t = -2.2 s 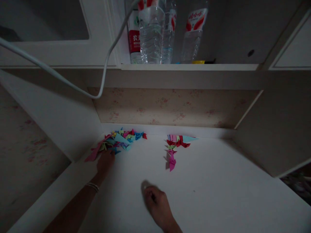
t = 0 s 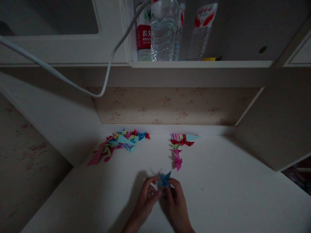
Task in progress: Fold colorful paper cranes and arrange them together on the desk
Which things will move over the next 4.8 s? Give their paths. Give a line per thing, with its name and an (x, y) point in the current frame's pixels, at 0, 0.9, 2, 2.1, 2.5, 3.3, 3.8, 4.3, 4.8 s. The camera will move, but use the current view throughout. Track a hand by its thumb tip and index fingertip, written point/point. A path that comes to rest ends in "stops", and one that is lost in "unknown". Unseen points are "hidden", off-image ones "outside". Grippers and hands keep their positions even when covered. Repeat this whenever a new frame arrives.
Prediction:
blue paper crane: (165, 180) (157, 181) (159, 188) (159, 188) (161, 188) (174, 195) stops
left hand: (159, 189)/(158, 180) (154, 183)/(155, 186) (156, 185)/(158, 189) (157, 186)/(159, 189) (157, 186)/(160, 189) (172, 190)/(172, 197) (173, 188)/(173, 193) stops
right hand: (167, 187)/(165, 181) (168, 188)/(164, 186) (164, 188)/(160, 184) (164, 189)/(160, 184) (165, 187)/(160, 184) (180, 196)/(174, 195) stops

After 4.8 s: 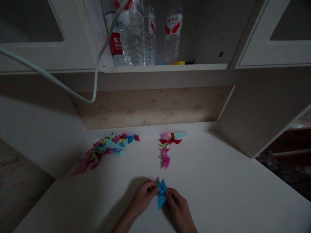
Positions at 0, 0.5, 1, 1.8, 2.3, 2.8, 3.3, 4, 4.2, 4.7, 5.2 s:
blue paper crane: (161, 193) (162, 184) (177, 160) (175, 162) stops
left hand: (159, 187)/(160, 189) (159, 178)/(161, 183) (175, 157)/(176, 159) (173, 158)/(172, 160) (172, 159)/(171, 161) (173, 159)/(173, 160) (159, 170)/(162, 173) (149, 190)/(150, 192) stops

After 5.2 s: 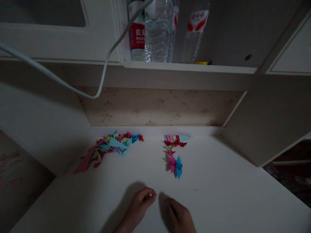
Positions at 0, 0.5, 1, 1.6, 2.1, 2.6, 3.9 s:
light blue folded paper triangle: (116, 143) (116, 143) (116, 143) (116, 143) (113, 144) (115, 140) (135, 180)
left hand: (156, 195)/(156, 197) (153, 189)/(154, 191) (150, 189)/(152, 191) (152, 192)/(155, 192) (151, 192)/(155, 193) (150, 187)/(152, 189) (142, 183)/(143, 177)
right hand: (166, 204)/(163, 208) (157, 181)/(155, 189) (124, 155)/(123, 152) (116, 152)/(118, 150) (115, 155)/(118, 153) (123, 149)/(120, 150) (145, 193)/(142, 182)

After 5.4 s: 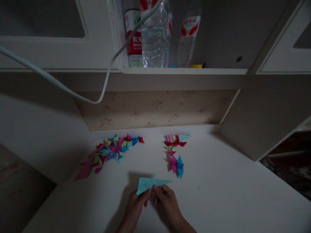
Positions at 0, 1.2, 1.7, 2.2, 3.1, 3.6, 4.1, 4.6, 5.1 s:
light blue folded paper triangle: (150, 184) (187, 137) stops
left hand: (150, 189)/(148, 200) (152, 185)/(153, 192) (151, 186)/(152, 192) (152, 186)/(153, 191) (154, 191)/(157, 196) (154, 192)/(157, 196) (138, 181)/(138, 182) (119, 165)/(116, 160) (123, 163)/(125, 159)
right hand: (155, 185)/(153, 195) (191, 131)/(190, 131) (189, 135)/(188, 136) (192, 145)/(192, 145) (157, 204)/(152, 207) (158, 204)/(151, 206) (159, 205)/(155, 211) (158, 204)/(155, 209) (158, 203)/(154, 207)

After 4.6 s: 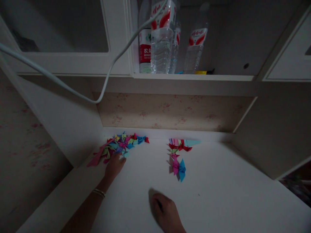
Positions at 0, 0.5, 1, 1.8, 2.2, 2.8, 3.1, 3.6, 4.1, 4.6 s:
light blue paper crane: (124, 153) (130, 153) (160, 188) (164, 192) (164, 194) (166, 181) (164, 181) (163, 191) (162, 176) (195, 168)
left hand: (124, 158)/(123, 154) (128, 158)/(130, 154) (152, 198)/(159, 191) (163, 197)/(162, 186) (165, 198)/(165, 192) (153, 185)/(159, 185) (156, 181)/(157, 191) (158, 181)/(156, 194) (160, 175)/(162, 177) (192, 166)/(193, 165)
right hand: (155, 199)/(152, 204) (155, 199)/(152, 202) (157, 198)/(154, 204) (164, 192)/(163, 183) (164, 195)/(160, 189) (167, 192)/(161, 193) (163, 193)/(159, 192) (163, 196)/(161, 184) (171, 189)/(169, 181) (164, 190)/(160, 194)

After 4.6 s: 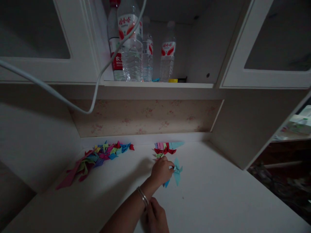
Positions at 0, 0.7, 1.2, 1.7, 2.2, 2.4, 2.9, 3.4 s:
light blue paper crane: (177, 172) (176, 179) (177, 181) (177, 180) (175, 181) (175, 181) (174, 178) (174, 178)
left hand: (173, 170)/(175, 168) (174, 176)/(174, 172) (176, 172)/(175, 172) (175, 175)/(176, 175) (173, 175)/(176, 175) (174, 177)/(176, 174) (144, 189)/(147, 188) (136, 205)/(138, 209)
right hand: (147, 201)/(143, 206) (146, 202)/(142, 208) (146, 201)/(141, 206) (145, 203)/(140, 208) (145, 204)/(139, 210) (145, 202)/(140, 210) (143, 204)/(139, 211) (141, 205)/(138, 211)

